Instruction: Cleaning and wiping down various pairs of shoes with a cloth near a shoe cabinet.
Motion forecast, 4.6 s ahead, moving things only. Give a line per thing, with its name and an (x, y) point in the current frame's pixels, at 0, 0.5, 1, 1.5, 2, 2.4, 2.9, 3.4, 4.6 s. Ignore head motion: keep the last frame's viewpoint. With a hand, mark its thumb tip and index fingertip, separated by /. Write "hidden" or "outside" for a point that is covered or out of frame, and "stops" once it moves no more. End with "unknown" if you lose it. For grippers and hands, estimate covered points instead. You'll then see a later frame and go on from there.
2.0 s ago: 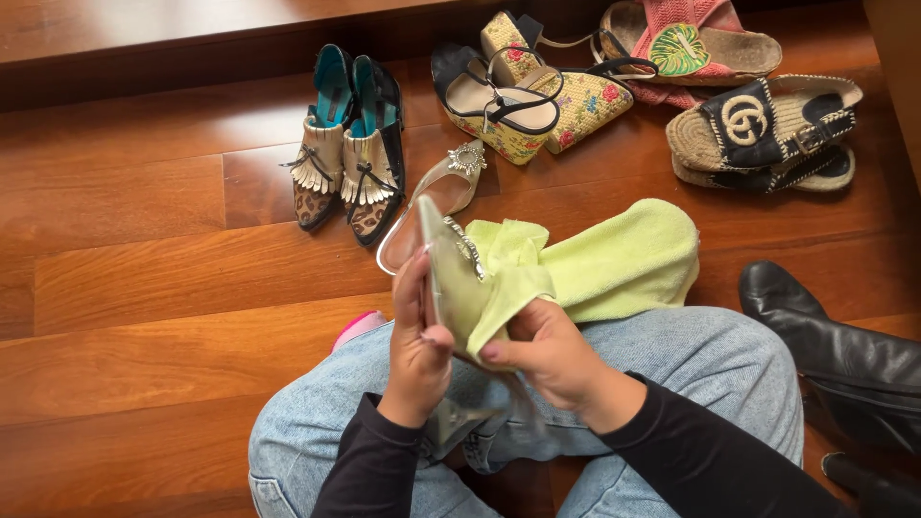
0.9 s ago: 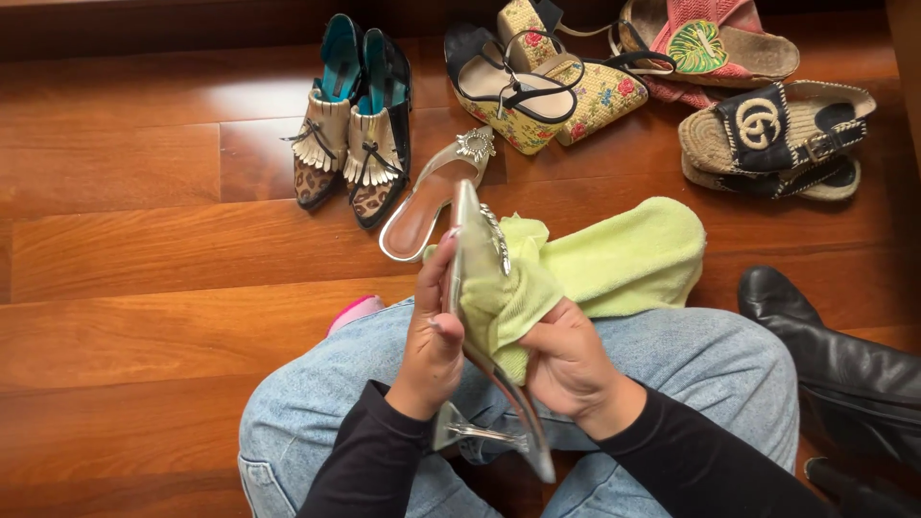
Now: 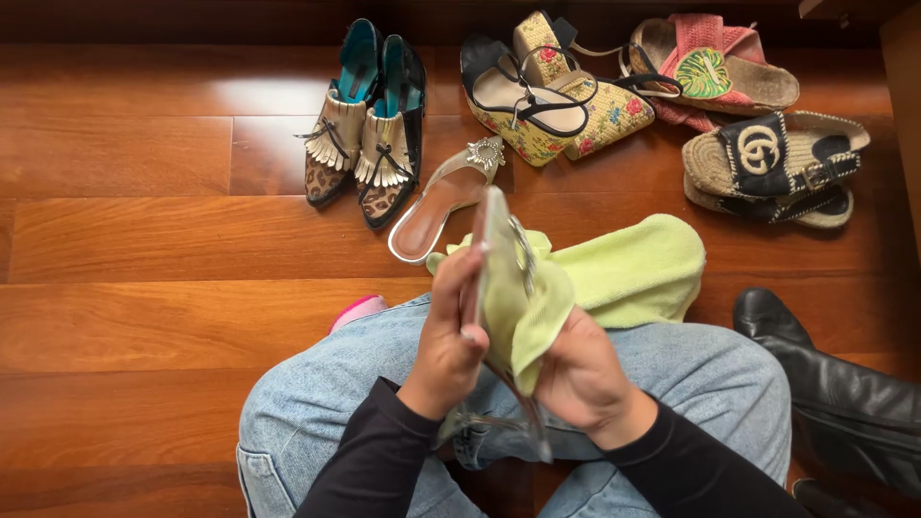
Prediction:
clear high-heeled mule with crystal brooch: (498, 324) (502, 338) (472, 325) (501, 338) (502, 333) (502, 331) (446, 321) (474, 318) (508, 309)
lime green cloth: (532, 305) (539, 320) (536, 346) (548, 322) (552, 327) (559, 330) (530, 316) (522, 300) (545, 308)
left hand: (478, 341)/(476, 256) (473, 352)/(481, 266) (444, 330)/(448, 249) (453, 339)/(473, 252) (476, 351)/(481, 262) (463, 358)/(478, 265) (396, 337)/(402, 235) (446, 332)/(440, 241) (514, 368)/(502, 274)
right hand: (531, 329)/(509, 285) (537, 355)/(512, 299) (519, 437)/(496, 414) (535, 408)/(510, 389) (543, 416)/(512, 393) (532, 403)/(510, 350) (616, 342)/(591, 271) (552, 331)/(523, 297) (523, 326)/(510, 280)

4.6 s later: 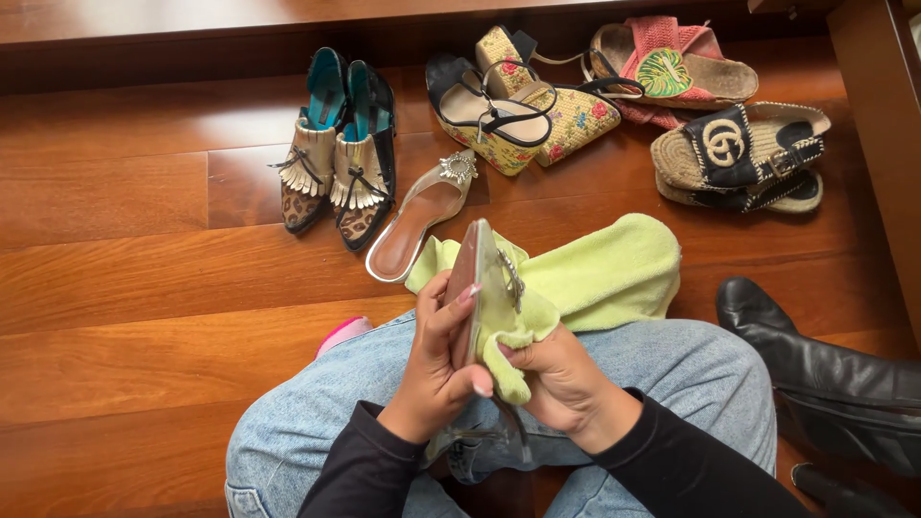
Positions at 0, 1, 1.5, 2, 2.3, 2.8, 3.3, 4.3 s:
clear high-heeled mule with crystal brooch: (482, 328) (482, 334) (487, 332) (459, 346) (409, 347) (424, 351) (432, 348) (426, 324)
lime green cloth: (518, 324) (514, 325) (528, 308) (496, 311) (577, 178) (556, 166) stops
lime green cloth: (607, 273) (607, 273) (607, 273) (607, 273) (607, 273) (607, 273) (526, 256) (623, 252)
left hand: (492, 387)/(473, 295) (483, 363)/(461, 296) (507, 383)/(485, 322) (442, 337)/(415, 284) (336, 318)/(347, 243) (376, 361)/(377, 253) (426, 368)/(375, 248) (397, 346)/(346, 237)
right hand: (500, 343)/(484, 298) (506, 335)/(486, 306) (516, 336)/(501, 283) (496, 379)/(483, 272) (678, 133)/(741, 108) (475, 366)/(464, 317) (614, 212)/(580, 196) (690, 229)/(742, 217)

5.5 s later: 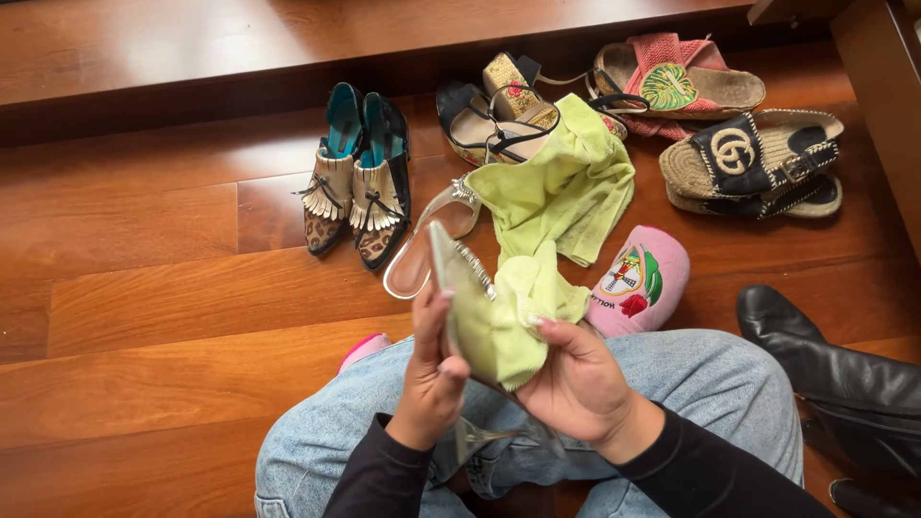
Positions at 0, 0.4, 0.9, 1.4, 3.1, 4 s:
clear high-heeled mule with crystal brooch: (475, 345) (483, 357) (473, 366) (465, 359) (521, 313) (710, 375)
lime green cloth: (521, 317) (518, 319) (519, 321) (520, 319) (556, 200) (556, 200)
left hand: (460, 373)/(442, 298) (467, 372)/(454, 303) (462, 392)/(451, 326) (438, 365)/(436, 301) unknown
right hand: (543, 313)/(493, 290) (536, 316)/(498, 293) (509, 390)/(526, 329) (515, 401)/(516, 368) (625, 364)/(623, 330) outside/(892, 340)

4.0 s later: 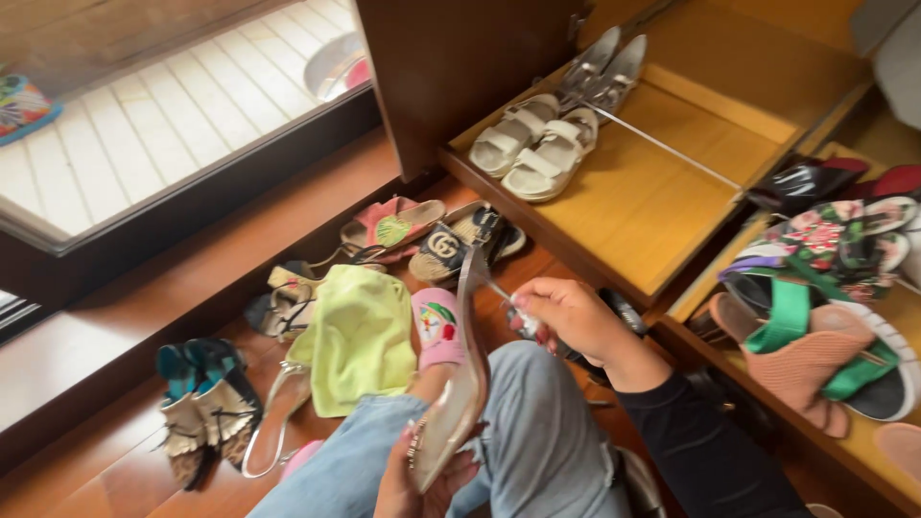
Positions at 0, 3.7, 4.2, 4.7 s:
clear high-heeled mule with crystal brooch: (455, 386) (629, 126) (625, 131) (587, 121)
clear high-heeled mule with crystal brooch: (276, 417) hidden hidden (246, 464)
right hand: (524, 298)/(515, 303) (625, 149)/(625, 155) (620, 153)/(620, 170) (512, 235)/(512, 218)

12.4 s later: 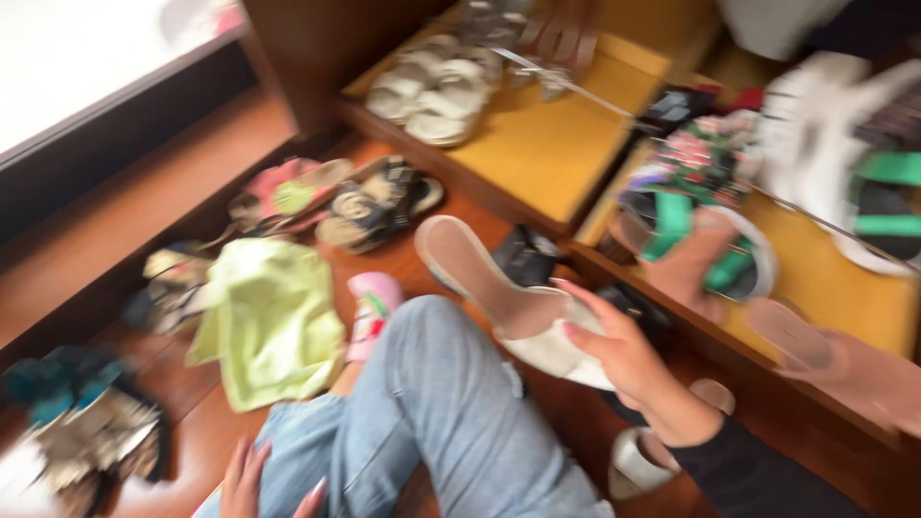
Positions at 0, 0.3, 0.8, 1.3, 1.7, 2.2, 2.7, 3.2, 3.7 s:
lime green cloth: (209, 338) (209, 338) (209, 338) (209, 338) (209, 338) (222, 263) (179, 265) (212, 411) (192, 298)
lime green cloth: (276, 319) (276, 319) (294, 287) (257, 159) (185, 199) stops
silver pointed flat mule: (518, 309) (345, 366) (231, 360) (258, 388) (258, 371) (243, 366) (210, 339) (121, 397) (114, 382)
left hand: (315, 478)/(241, 437) (275, 427)/(220, 350) (259, 389)/(221, 380) (264, 427)/(236, 410) (273, 411)/(232, 393) (278, 383)/(236, 389) (240, 384)/(227, 333) (127, 409)/(167, 363) (97, 406)/(133, 358)
right hand: (564, 327)/(557, 284) (367, 336)/(344, 324) (328, 298)/(348, 253) (436, 137)/(433, 125) (337, 275)/(358, 223) (319, 209)/(309, 197) (306, 226)/(292, 198) (268, 411)/(238, 423) (299, 255)/(244, 273)

